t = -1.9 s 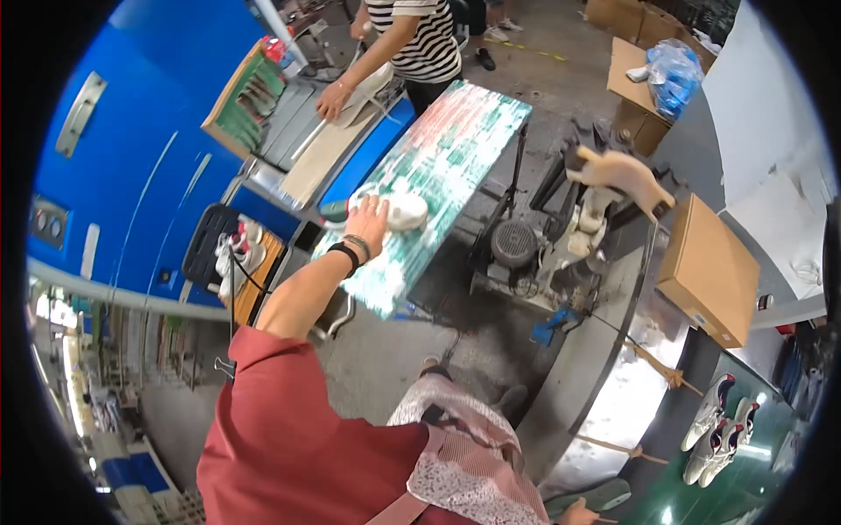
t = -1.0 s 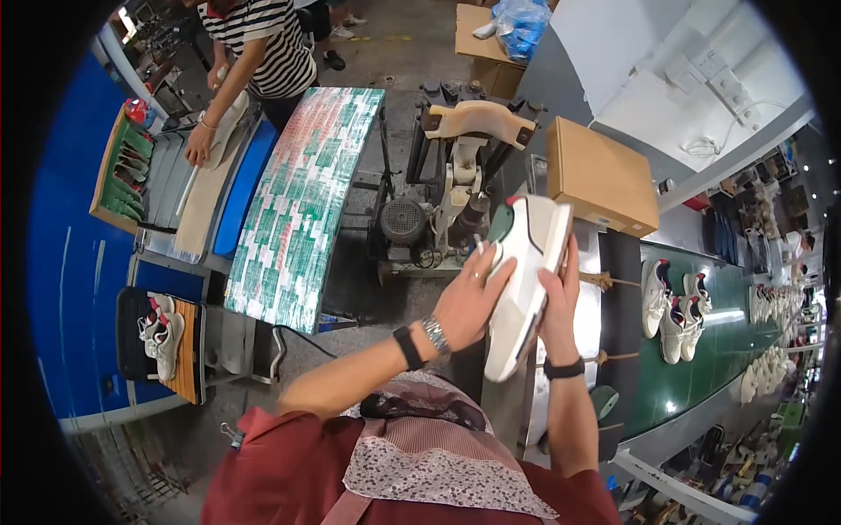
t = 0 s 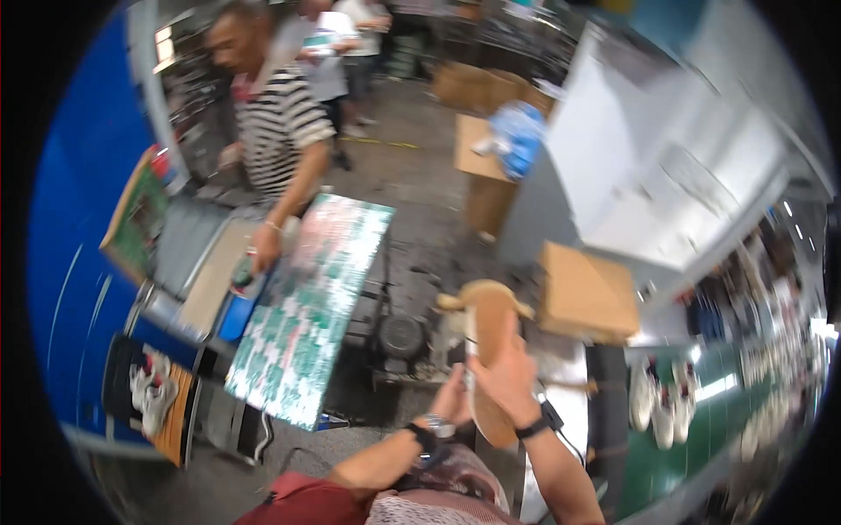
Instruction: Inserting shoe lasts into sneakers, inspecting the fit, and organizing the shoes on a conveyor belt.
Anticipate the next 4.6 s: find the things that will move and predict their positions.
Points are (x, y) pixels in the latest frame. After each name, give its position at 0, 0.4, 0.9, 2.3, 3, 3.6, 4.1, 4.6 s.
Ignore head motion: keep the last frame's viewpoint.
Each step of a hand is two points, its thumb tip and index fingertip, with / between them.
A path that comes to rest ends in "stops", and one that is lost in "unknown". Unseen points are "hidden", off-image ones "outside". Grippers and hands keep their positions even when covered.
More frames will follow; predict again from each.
white sneaker with gum sole: (491, 361) (500, 361) (482, 420) (233, 439) (600, 420) (616, 410) (634, 396) (634, 396)
white sneaker with gum sole: (159, 400) (159, 400) (159, 400) (208, 396) (515, 426) (644, 392) (654, 390) (654, 390)
green plastic shoe last: (585, 496) (585, 496) (585, 496) (585, 496) (585, 496) (585, 496) (585, 496) outside
green plastic shoe last: hidden hidden (483, 350) (459, 494) (578, 508) (573, 518) (562, 513) (544, 503)
left hand: (460, 363)/(486, 370) (475, 352)/(508, 352) (464, 410)/(481, 413) (213, 444)/(212, 416) (599, 411)/(595, 407) (642, 379)/(637, 381) (647, 403)/(648, 396) (541, 498)/(534, 495)
right hand: (474, 359)/(518, 311) (478, 369)/(524, 320) (525, 367)/(505, 358) (442, 498)/(462, 486) (561, 522)/(581, 524) (549, 495)/(582, 500) (530, 507)/(556, 496) (526, 494)/(503, 513)

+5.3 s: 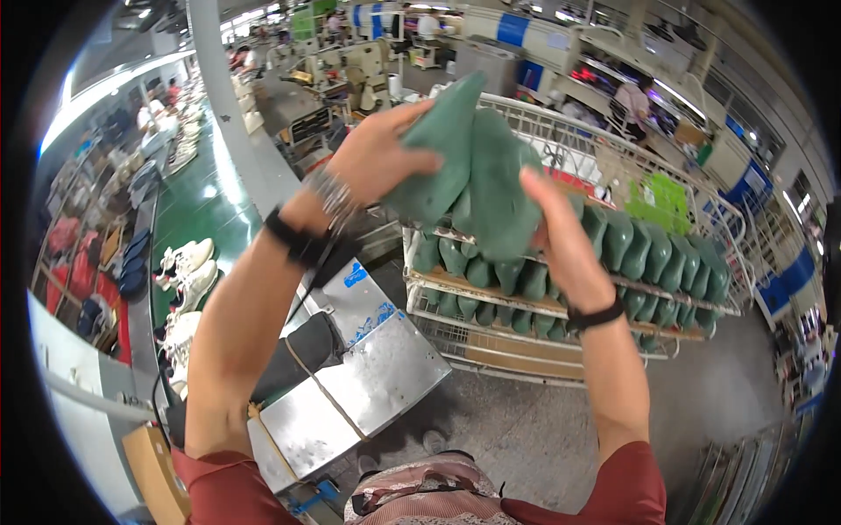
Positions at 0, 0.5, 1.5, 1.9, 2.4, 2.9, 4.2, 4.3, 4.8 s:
green plastic shoe last: (501, 184) (484, 146) hidden hidden hidden hidden hidden hidden hidden
green plastic shoe last: (440, 147) (453, 129) hidden hidden hidden hidden hidden hidden hidden
left hand: (437, 172)/(435, 115) (444, 133)/(418, 109) outside outside outside outside outside outside outside
right hand: (526, 179)/(510, 171) (483, 169)/(513, 145) (344, 511)/(325, 502) outside outside outside outside outside outside

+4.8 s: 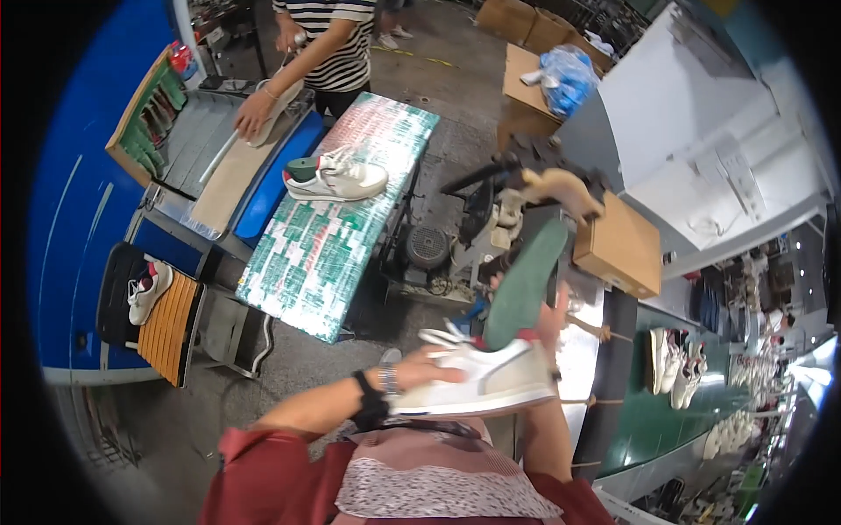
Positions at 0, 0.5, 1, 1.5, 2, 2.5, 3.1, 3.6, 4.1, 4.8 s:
white sneaker with gum sole: (149, 291) (149, 291) (166, 277) (234, 240) (533, 298) (661, 318) (657, 376) stops
white sneaker with gum sole: (476, 381) (191, 343) (171, 310) (239, 297) (565, 407) (633, 334) (645, 370) stops
green plastic shoe last: (526, 282) (514, 338) (410, 349) (527, 460) (546, 485) (556, 477) outside outside outside hidden
left hand: (463, 377)/(473, 360) (195, 332)/(178, 312) (163, 313)/(161, 288) (209, 302)/(207, 261) (557, 390)/(555, 376) (645, 334)/(641, 334) (535, 493)/(524, 491) outside outside (428, 390)/(430, 374)
right hand: (568, 300)/(536, 285) (535, 349)/(533, 324) (414, 389)/(471, 383) (515, 462)/(544, 463) (522, 483)/(545, 480) (542, 471)/(520, 458) (534, 516)/(526, 513) outside outside (477, 462)/(488, 455)

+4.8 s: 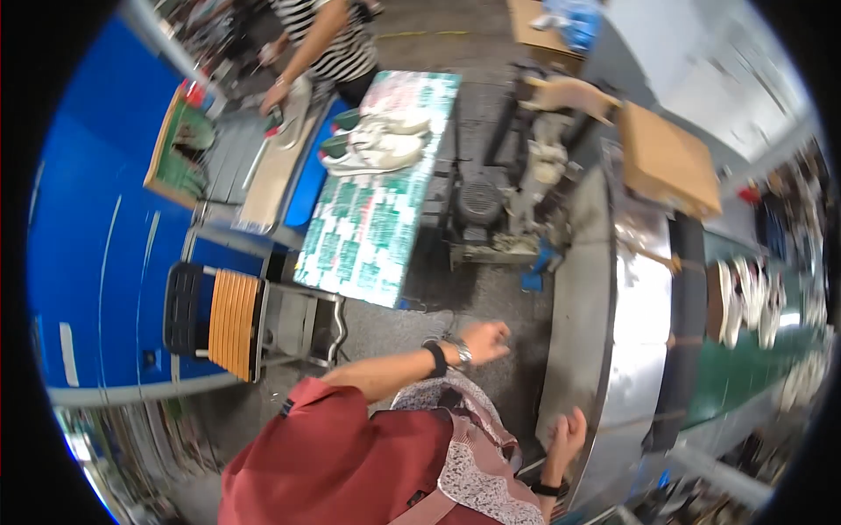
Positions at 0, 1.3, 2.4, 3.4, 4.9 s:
white sneaker with gum sole: (372, 154) (566, 285) (661, 355) stops
white sneaker with gum sole: (384, 126) (363, 244) (610, 215) (581, 210) (658, 265)
green plastic shoe last: (346, 121) hidden (587, 151) hidden (655, 422)
green plastic shoe last: (336, 146) (585, 248) (678, 331) stops
left hand: (504, 350)/(504, 333) (338, 269)/(334, 243) (590, 238)/(589, 179) (566, 209)/(585, 217) (637, 351)/(646, 314)
right hand: (562, 421)/(574, 412) (565, 285)/(588, 287) (616, 202)/(641, 168) (584, 217)/(630, 171) (637, 429)/(647, 432)

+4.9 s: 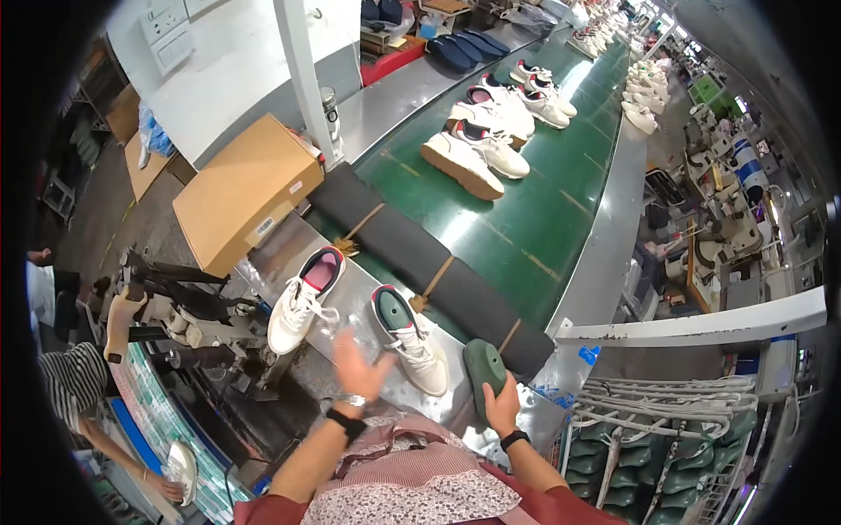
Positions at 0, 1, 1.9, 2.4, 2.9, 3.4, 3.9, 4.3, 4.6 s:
white sneaker with gum sole: (411, 341) (203, 354) (218, 361) (256, 395) (302, 481) (343, 336) (363, 306) (449, 210) (448, 181)
white sneaker with gum sole: (305, 301) (305, 301) (305, 301) (305, 301) (305, 301) (305, 301) (327, 297) (462, 175) (462, 157)
green plastic shoe last: (488, 377) hidden hidden hidden (481, 391) (481, 391) (481, 391) (477, 407) (476, 403)
green plastic shoe last: (392, 310) (168, 341) (192, 339) (206, 338) (221, 367) (504, 339) (485, 368) stops
right hand: (488, 385)/(506, 370) (172, 361)/(162, 302) (189, 398)/(159, 343) (231, 364)/(227, 341) (220, 400)/(217, 363) (499, 380)/(541, 344) (477, 379)/(482, 365) (453, 379)/(459, 400) (441, 377)/(454, 409)

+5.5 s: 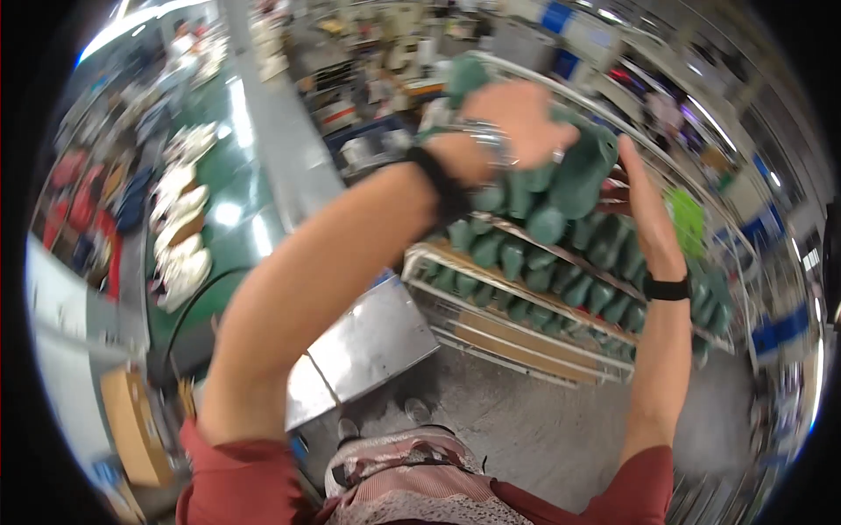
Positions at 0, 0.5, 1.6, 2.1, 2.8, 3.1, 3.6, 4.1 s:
white sneaker with gum sole: outside outside outside outside outside outside outside (306, 524)
green plastic shoe last: hidden hidden outside hidden hidden hidden outside (203, 506)
left hand: (570, 138)/(534, 104) (342, 458)/(334, 449) outside outside outside/(209, 495) outside/(202, 502) outside outside
right hand: (621, 146)/(597, 164) (412, 309)/(412, 287) (238, 524)/outside outside outside outside (193, 501)/(198, 501) (182, 491)/(206, 516)

